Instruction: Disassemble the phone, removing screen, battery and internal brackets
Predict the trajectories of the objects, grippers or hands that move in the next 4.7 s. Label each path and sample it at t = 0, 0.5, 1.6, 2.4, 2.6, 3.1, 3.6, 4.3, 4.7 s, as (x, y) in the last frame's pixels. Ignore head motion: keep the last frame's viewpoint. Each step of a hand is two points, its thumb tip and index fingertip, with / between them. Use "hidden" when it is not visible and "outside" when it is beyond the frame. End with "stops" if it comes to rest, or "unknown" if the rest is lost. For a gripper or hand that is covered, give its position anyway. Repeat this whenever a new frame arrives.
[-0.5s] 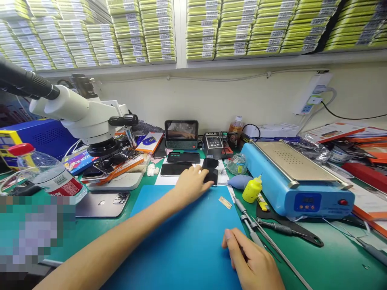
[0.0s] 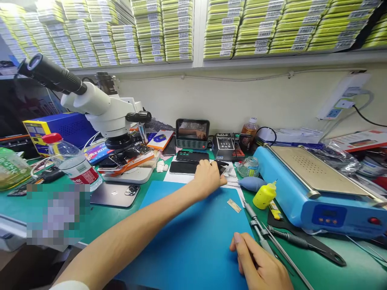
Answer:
black-screen phone with pale green frame: (220, 168) (199, 178) (182, 251) (182, 248) stops
blue and white wipe packet with wipe: (229, 169) (210, 170) (194, 214) (191, 217) (195, 212) (222, 170) (242, 158) (235, 161) (235, 161)
left hand: (220, 178)/(216, 168) (192, 190)/(199, 179) (157, 259)/(182, 242) (179, 224)/(184, 229) (183, 215)/(184, 222) (220, 166)/(218, 166) (247, 160)/(245, 153) (186, 173)/(187, 165) (182, 170)/(183, 161)

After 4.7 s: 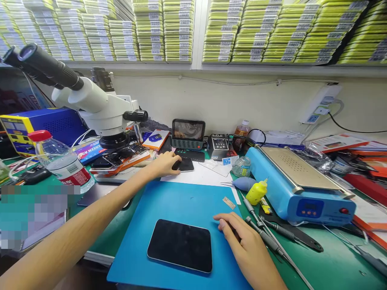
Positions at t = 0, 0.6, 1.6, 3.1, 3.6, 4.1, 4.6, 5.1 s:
thin black phone: (180, 164) (177, 161) (173, 159) stops
left hand: (179, 169)/(180, 161) (179, 167)/(181, 160) (195, 199)/(191, 202) (190, 198)/(191, 200) (188, 193)/(188, 195) (153, 187)/(155, 189) (104, 202)/(113, 187) (110, 207)/(117, 189)

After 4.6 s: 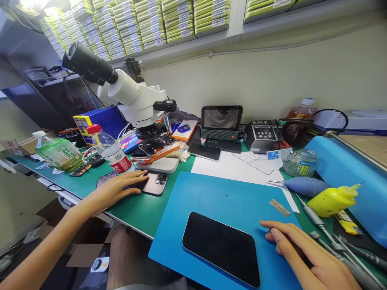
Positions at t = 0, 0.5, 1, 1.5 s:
right hand: (273, 235)/(263, 222) (269, 227)/(260, 226) (276, 232)/(261, 231) (269, 233)/(254, 224)

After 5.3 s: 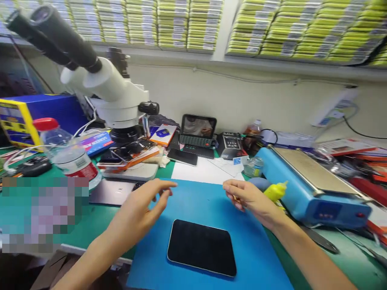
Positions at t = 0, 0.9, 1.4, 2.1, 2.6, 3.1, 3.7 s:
left hand: (166, 192)/(174, 187) (206, 199)/(205, 205) (205, 200)/(204, 208) (218, 185)/(216, 189) (209, 177)/(208, 179) (211, 175)/(208, 170) (207, 200)/(206, 200)

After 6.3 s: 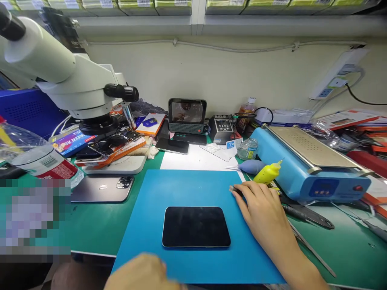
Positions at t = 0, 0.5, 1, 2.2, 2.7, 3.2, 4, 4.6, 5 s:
black-screen phone with pale green frame: (196, 227) (199, 225) (199, 225) (199, 225) (201, 226) (204, 228) (205, 224) (201, 220) (199, 220)
small metal razor blade: (233, 189) (229, 194) (229, 196) (211, 203) (211, 203) (231, 201) (233, 199) (233, 197) (232, 202)
left hand: (176, 271)/(183, 238) (181, 239)/(180, 201) (178, 235)/(183, 205) (176, 234)/(182, 206) (178, 237)/(183, 208) (183, 237)/(187, 214) (178, 191)/(181, 197) (175, 194)/(177, 184) (176, 197)/(175, 186)
right hand: (236, 191)/(233, 186) (235, 196)/(230, 192) (233, 198)/(226, 195) (217, 200)/(209, 204) (215, 198)/(207, 201) (236, 198)/(226, 198) (240, 201)/(230, 194) (239, 200)/(231, 193) (237, 199)/(231, 198)

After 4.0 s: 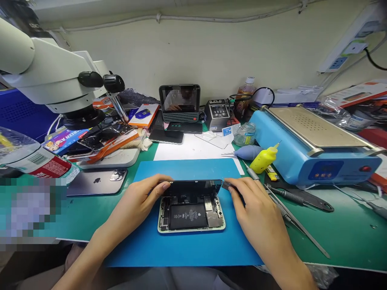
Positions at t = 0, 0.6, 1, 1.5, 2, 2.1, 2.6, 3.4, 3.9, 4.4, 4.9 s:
black-screen phone with pale green frame: (191, 211) (190, 208) (189, 208) (188, 208) (188, 208) (187, 208) (188, 210) (192, 214) (197, 214) (190, 146) (193, 125)
left hand: (168, 181)/(173, 186) (166, 183)/(170, 174) (168, 187)/(168, 176) (163, 180)/(169, 177) (160, 176)/(164, 189) (160, 175)/(161, 192) (161, 177)/(162, 197) (155, 226)/(170, 201) (191, 238)/(197, 193) (184, 160)/(187, 140) (190, 128)/(191, 122)
right hand: (233, 188)/(224, 181) (232, 186)/(225, 180) (230, 185)/(225, 184) stops

